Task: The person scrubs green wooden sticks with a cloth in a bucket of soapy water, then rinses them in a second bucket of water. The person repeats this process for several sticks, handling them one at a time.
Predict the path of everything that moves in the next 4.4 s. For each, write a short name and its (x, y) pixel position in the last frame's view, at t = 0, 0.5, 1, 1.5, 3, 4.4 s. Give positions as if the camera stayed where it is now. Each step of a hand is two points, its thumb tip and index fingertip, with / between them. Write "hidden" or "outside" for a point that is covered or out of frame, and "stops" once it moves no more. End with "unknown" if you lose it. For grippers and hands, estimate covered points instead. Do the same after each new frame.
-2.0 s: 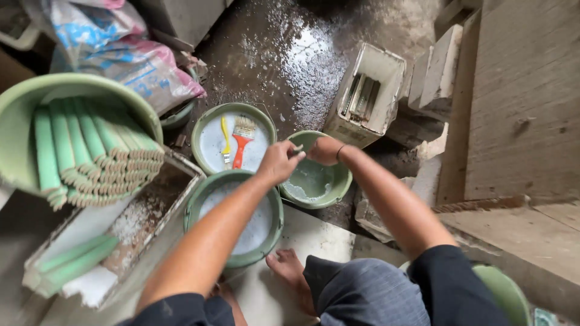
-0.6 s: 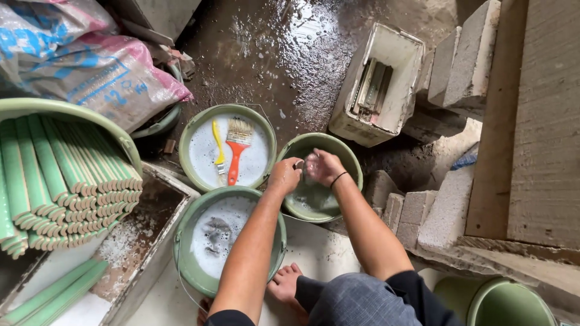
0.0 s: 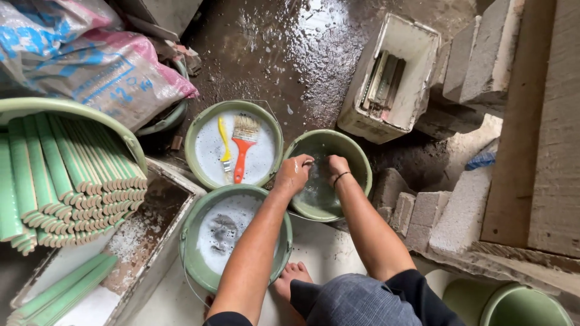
green wooden stick: (307, 165) (307, 165) (307, 164) (313, 163) hidden (326, 139)
left hand: (305, 166)/(313, 161) (309, 171)/(313, 166) (310, 171)/(311, 159) (313, 168)/(318, 160) (309, 166)/(317, 163) (325, 141)/(330, 128)
right hand: (323, 157)/(323, 158) (317, 153)/(309, 152) (322, 157)/(317, 157) (326, 145)/(323, 147) (317, 153)/(310, 153) (344, 150)/(336, 139)

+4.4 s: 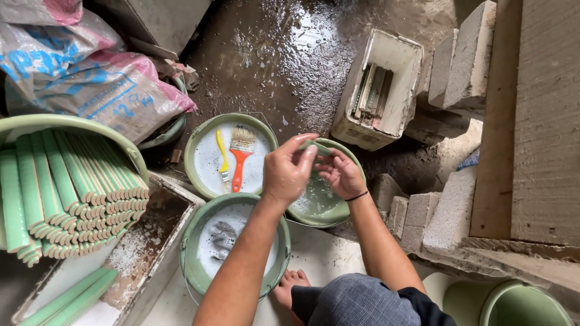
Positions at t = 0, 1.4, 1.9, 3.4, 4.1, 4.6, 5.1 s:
green wooden stick: (316, 148) (296, 171) (304, 168) hidden (301, 167) (301, 169) hidden
left hand: (314, 149)/(318, 137) (295, 174)/(301, 175) (305, 172)/(311, 167) (305, 175)/(309, 164) (300, 173)/(306, 168) (310, 172)/(307, 169) (299, 174)/(302, 172)
right hand: (335, 158)/(327, 148) (312, 151)/(310, 160) (321, 154)/(318, 153) (310, 160)/(300, 160) (313, 155)/(314, 163) (314, 157)/(313, 160) (300, 158)/(292, 162)

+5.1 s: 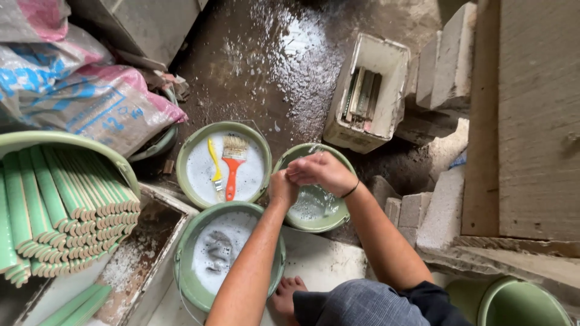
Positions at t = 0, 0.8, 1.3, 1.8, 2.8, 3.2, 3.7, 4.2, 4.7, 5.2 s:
green wooden stick: hidden hidden (291, 211) (62, 216) (4, 203) (5, 197) (10, 208) stops
gray cloth: (217, 251) (217, 251) (217, 251) (217, 251) (217, 251) (217, 251) (222, 251) (234, 240) (239, 237) (222, 255)
left hand: (296, 179)/(299, 178) (306, 189)/(320, 182) (307, 215)/(300, 202) (85, 221)/(81, 229) (47, 229)/(13, 220) (59, 212)/(26, 209) (109, 197)/(95, 179) (229, 257)/(234, 247) (253, 243)/(249, 248) (191, 257)/(194, 255)
right hand: (296, 163)/(289, 167) (327, 176)/(324, 166) (321, 179)/(316, 172) (325, 180)/(321, 172) (313, 185)/(307, 178) (295, 194)/(287, 188) (248, 264)/(219, 256) (251, 241)/(244, 237) (244, 247)/(233, 230) (237, 249)/(230, 245)

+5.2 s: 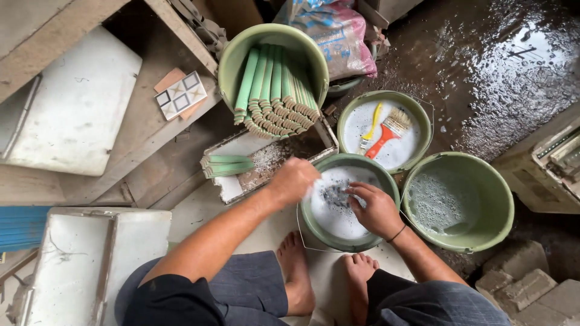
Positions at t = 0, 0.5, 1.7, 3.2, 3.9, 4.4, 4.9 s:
green wooden stick: (228, 159) (238, 160) (310, 159) hidden (379, 105) (375, 101) (374, 104)
orange-handled paintbrush: (387, 134) (387, 134) (387, 134) (404, 117) (396, 119) (406, 111) (400, 112)
left hand: (312, 182)/(314, 182) (230, 164)/(225, 164) (280, 174)/(281, 166) (360, 112)/(367, 111) (355, 128)/(351, 127) (366, 120)/(358, 115) (367, 126)/(365, 121)
right hand: (350, 198)/(346, 192) (348, 201)/(346, 196) (356, 194)/(353, 185) (394, 118)/(395, 115) (394, 119)/(394, 120) (403, 111)/(404, 106) (394, 113)/(396, 108)

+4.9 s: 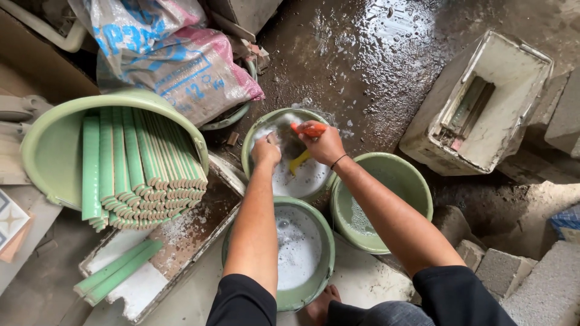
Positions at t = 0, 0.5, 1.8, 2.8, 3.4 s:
green wooden stick: (272, 139) hidden (290, 141) (289, 141) (288, 136)
orange-handled paintbrush: (304, 131) (298, 133) (321, 117) (325, 116) (327, 115)
left hand: (277, 149)/(274, 142) (282, 155)/(283, 151) (294, 151)/(298, 143) (297, 151)/(299, 145) (289, 143)/(295, 142)
right hand: (298, 134)/(298, 127) (294, 136)/(292, 129) (312, 120)/(314, 116) (321, 116)/(324, 117) (326, 110)/(329, 111)

